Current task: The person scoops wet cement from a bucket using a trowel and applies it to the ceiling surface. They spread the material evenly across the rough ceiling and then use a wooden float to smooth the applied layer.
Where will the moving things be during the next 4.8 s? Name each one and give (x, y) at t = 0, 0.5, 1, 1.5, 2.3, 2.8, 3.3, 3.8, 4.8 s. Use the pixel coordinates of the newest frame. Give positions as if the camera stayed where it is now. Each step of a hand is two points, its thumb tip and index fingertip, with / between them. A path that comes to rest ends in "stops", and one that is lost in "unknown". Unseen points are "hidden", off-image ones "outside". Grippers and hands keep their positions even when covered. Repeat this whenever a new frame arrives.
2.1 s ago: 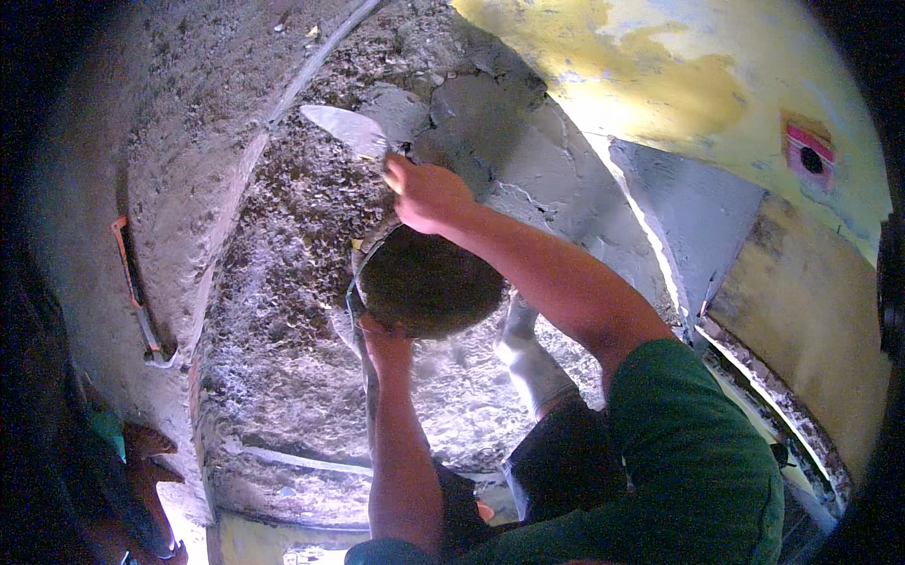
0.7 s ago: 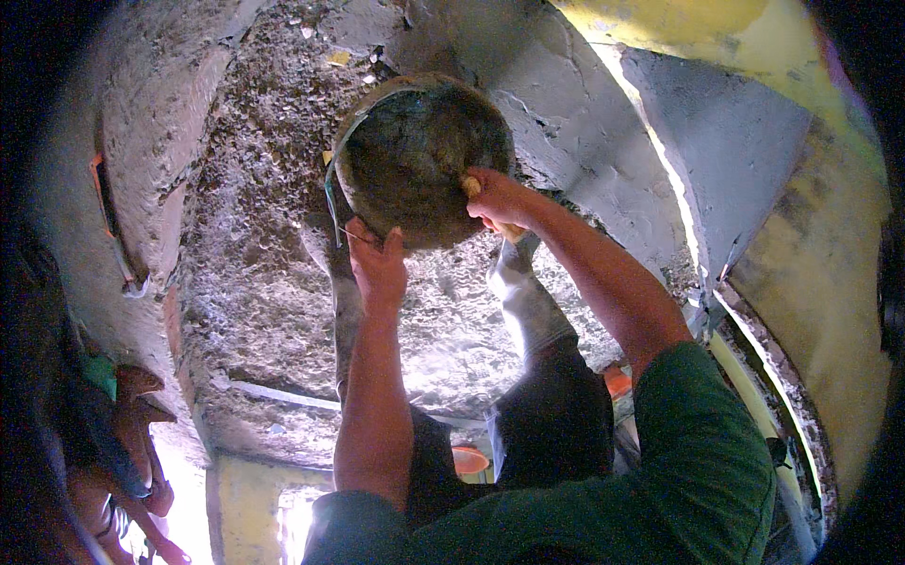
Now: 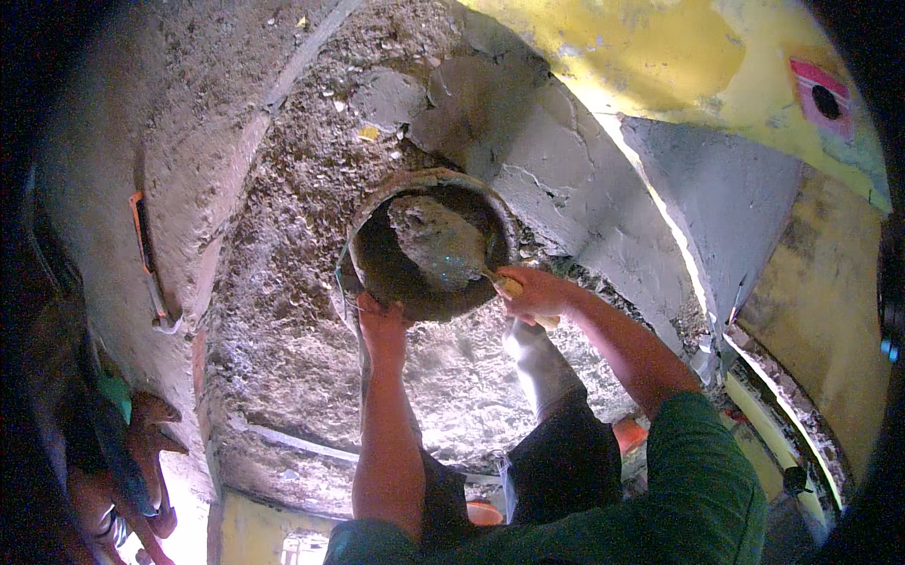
metal trowel with wooden handle: (467, 260) (486, 75) (509, 71) (476, 66) (543, 129) (518, 79) (564, 97) (514, 241) (469, 269)
round cement bucket with wire handle: (430, 246) (432, 248) (435, 253) (431, 252) (427, 252) (427, 251) (438, 242) (459, 234) (453, 236)
left hand: (400, 303)/(383, 286) (397, 303)/(380, 287) (398, 310)/(373, 291) (398, 309)/(377, 290) (393, 307)/(371, 287) (391, 305)/(370, 286) (408, 300)/(384, 279) (443, 297)/(418, 273) (425, 296)/(402, 273)
right hand: (512, 312)/(500, 293) (511, 135)/(509, 118) (509, 109)/(513, 99) (488, 105)/(491, 98) (526, 152)/(527, 156) (507, 123)/(519, 111) (565, 158)/(572, 140) (543, 268)/(538, 250) (509, 300)/(491, 279)

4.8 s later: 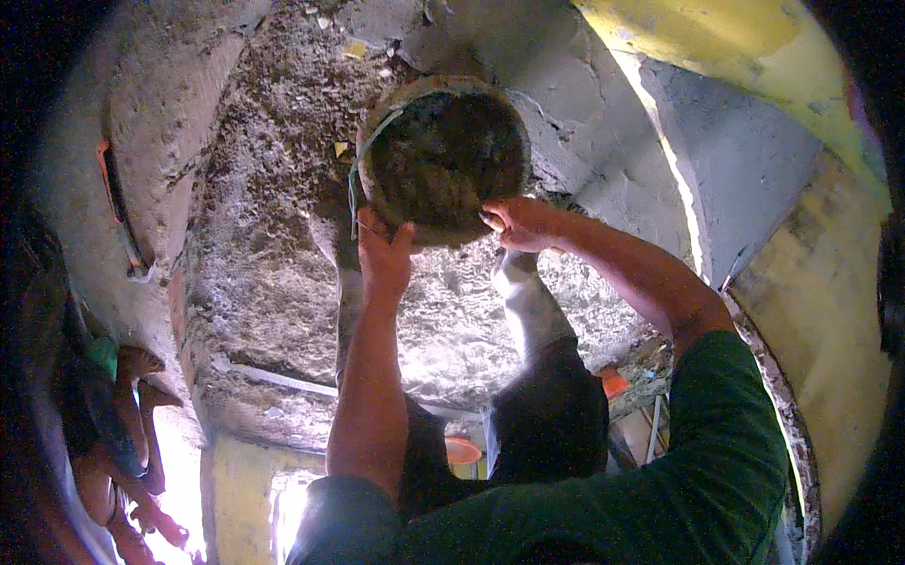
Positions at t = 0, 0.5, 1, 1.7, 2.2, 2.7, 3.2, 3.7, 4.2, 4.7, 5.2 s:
metal trowel with wooden handle: (460, 198) (443, 185) (479, 141) (507, 67) outside (492, 97) (498, 70) outside outside (486, 38) (507, 37)
round cement bucket with wire handle: (444, 161) (423, 167) (422, 171) (418, 172) stops
left hand: (409, 226)/(384, 200) (378, 225)/(360, 208) (384, 230)/(360, 207) (373, 227)/(356, 212) (378, 227)/(356, 210) (373, 233)/(353, 214) stops
right hand: (502, 235)/(484, 210) (508, 232)/(489, 208) (542, 182)/(528, 158) (542, 147)/(545, 123) (538, 44)/(545, 30) (543, 121)/(544, 114) (544, 94)/(544, 90) (475, 17)/(481, 13) (494, 19)/(493, 14) (507, 78)/(498, 61) (512, 84)/(510, 69)

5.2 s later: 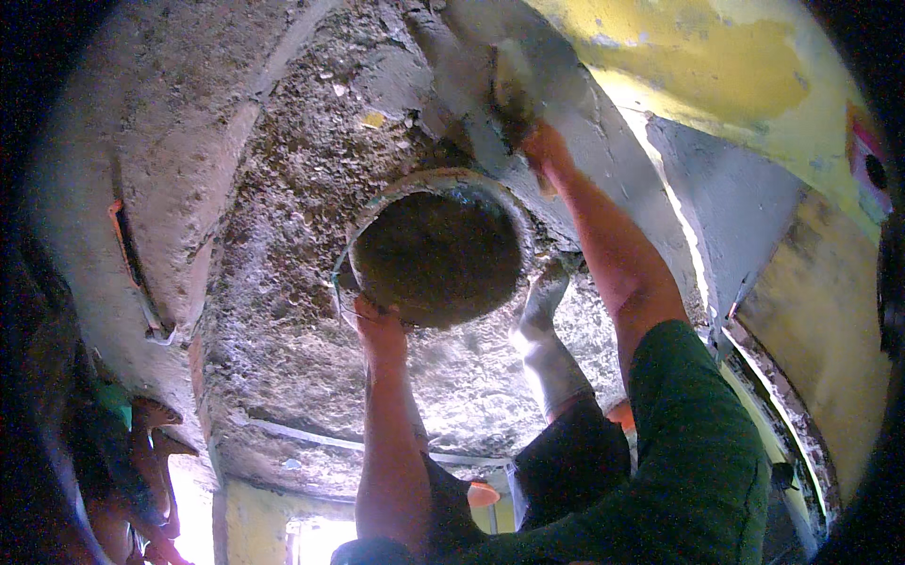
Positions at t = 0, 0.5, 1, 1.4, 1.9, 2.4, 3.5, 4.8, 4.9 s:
metal trowel with wooden handle: (518, 99) (433, 49) (468, 64) (481, 33) (559, 192) (522, 227) (527, 204) (460, 19) (452, 8)
round cement bucket with wire handle: (438, 249) (446, 250) (446, 249) (444, 250) (452, 245) (463, 240) (452, 243) stops
left hand: (394, 306)/(373, 287) (399, 308)/(380, 292) (399, 307)/(381, 288) (398, 308)/(376, 288) (413, 305)/(385, 282) (432, 304)/(407, 284) (411, 304)/(387, 283) (408, 304)/(379, 283) (408, 308)/(379, 286)
right hand: (525, 148)/(522, 132) (456, 79)/(456, 72) (487, 106)/(488, 89) (495, 71)/(499, 59) (597, 254)/(602, 229) (555, 267)/(551, 248) (586, 261)/(581, 242) (465, 58)/(469, 52) (456, 52)/(459, 45)

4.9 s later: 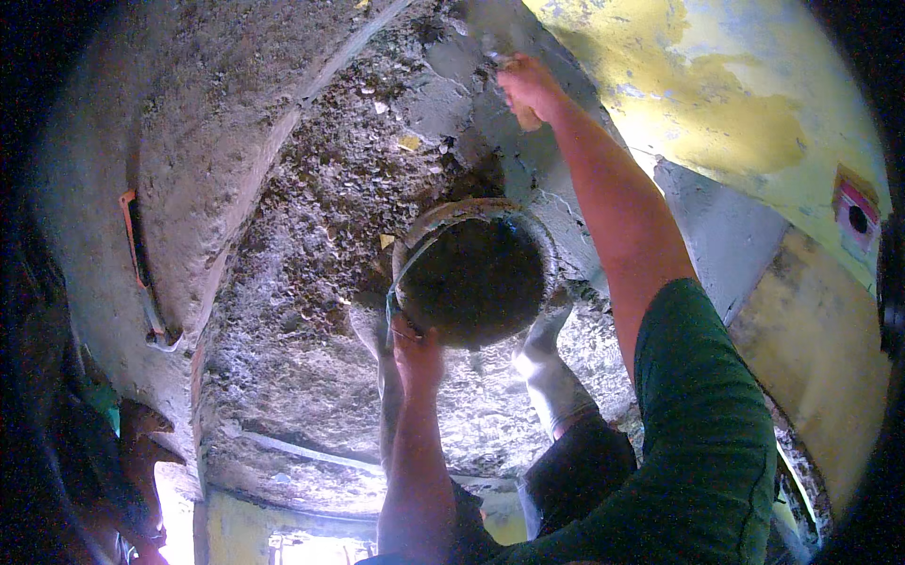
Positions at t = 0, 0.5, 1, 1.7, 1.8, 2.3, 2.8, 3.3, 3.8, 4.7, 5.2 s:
metal trowel with wooden handle: (496, 42) (506, 60) (529, 87) (532, 120) (567, 139) (564, 260) (500, 260) (487, 284) (537, 265) (523, 140) (534, 271)
round cement bucket with wire handle: (474, 273) (474, 272) (472, 273) (472, 272) (474, 272) (496, 267) (492, 268) (483, 266) (472, 271) (476, 273) (490, 268)
left hand: (432, 329)/(402, 307) (433, 326)/(402, 304) (431, 330)/(403, 308) (430, 323)/(407, 309) (433, 324)/(408, 308) (466, 328)/(445, 305) (463, 328)/(442, 309) (448, 326)/(426, 310) (432, 324)/(416, 310) (441, 325)/(413, 310) (462, 329)/(436, 310)
right hand: (496, 86)/(498, 79) (515, 94)/(524, 79) (542, 121)/(548, 109) (541, 159)/(546, 140) (577, 194)/(582, 174) (587, 300)/(582, 280) (521, 306)/(520, 295) (533, 319)/(528, 299) (592, 312)/(580, 290) (566, 212)/(569, 185) (570, 306)/(568, 292)

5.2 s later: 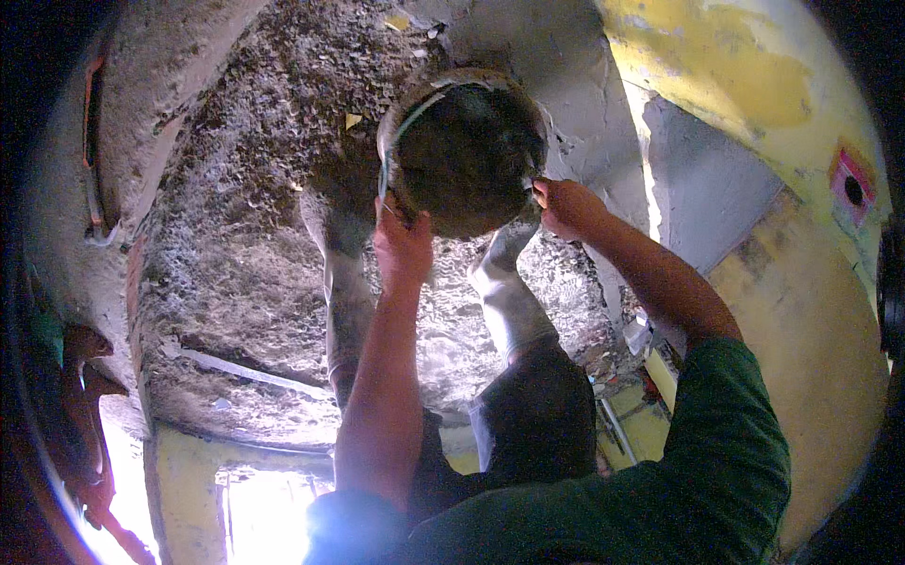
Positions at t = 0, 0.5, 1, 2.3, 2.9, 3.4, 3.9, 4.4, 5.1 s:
metal trowel with wooden handle: (509, 169) (474, 179) (518, 162) (440, 11) (433, 10) (444, 8) outside outside outside
round cement bucket with wire handle: (464, 154) (459, 154) (444, 159) stops
left hand: (424, 217)/(397, 193) (408, 213)/(384, 195) (392, 210)/(375, 194) (398, 213)/(372, 194) (396, 214)/(369, 194) (395, 212)/(368, 193) stops
right hand: (544, 211)/(542, 198) (514, 217)/(511, 201) (597, 201)/(583, 178) (481, 51)/(480, 31) (463, 44)/(459, 22) (473, 46)/(473, 26) (478, 28)/(481, 11) (440, 38)/(440, 15) (495, 16)/(503, 1)

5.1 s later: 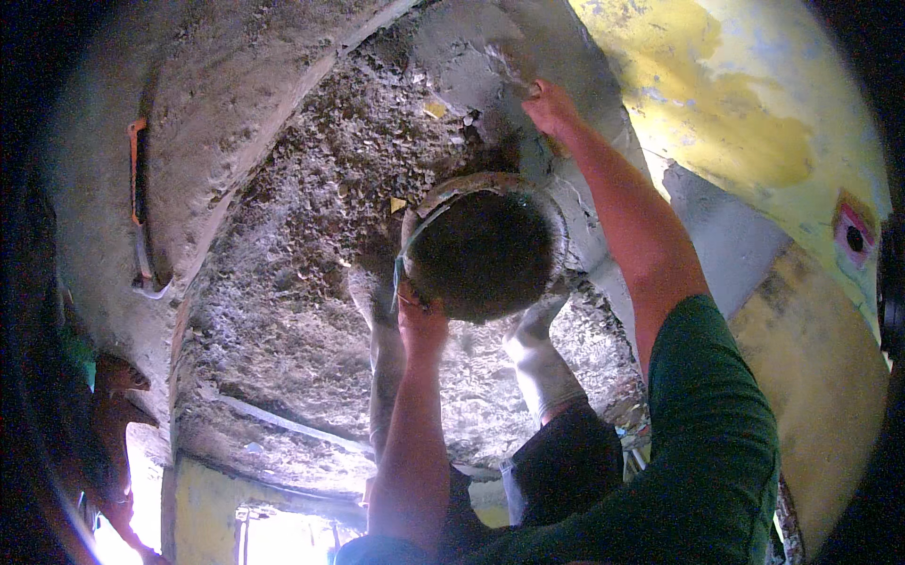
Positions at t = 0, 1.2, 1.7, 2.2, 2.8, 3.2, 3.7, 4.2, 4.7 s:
metal trowel with wooden handle: (501, 65) (513, 292) stops
left hand: (434, 297)/(408, 274) (412, 344)/(385, 308) outside/(478, 542) outside outside outside (497, 524)/(508, 494) (366, 245)/(327, 187) (436, 241)/(425, 236)
right hand: (524, 98)/(529, 80) (562, 390)/(568, 353) (636, 482)/(637, 468) outside/(521, 562) outside outside (558, 559)/(561, 551) (543, 510)/(543, 509) (516, 508)/(518, 505)

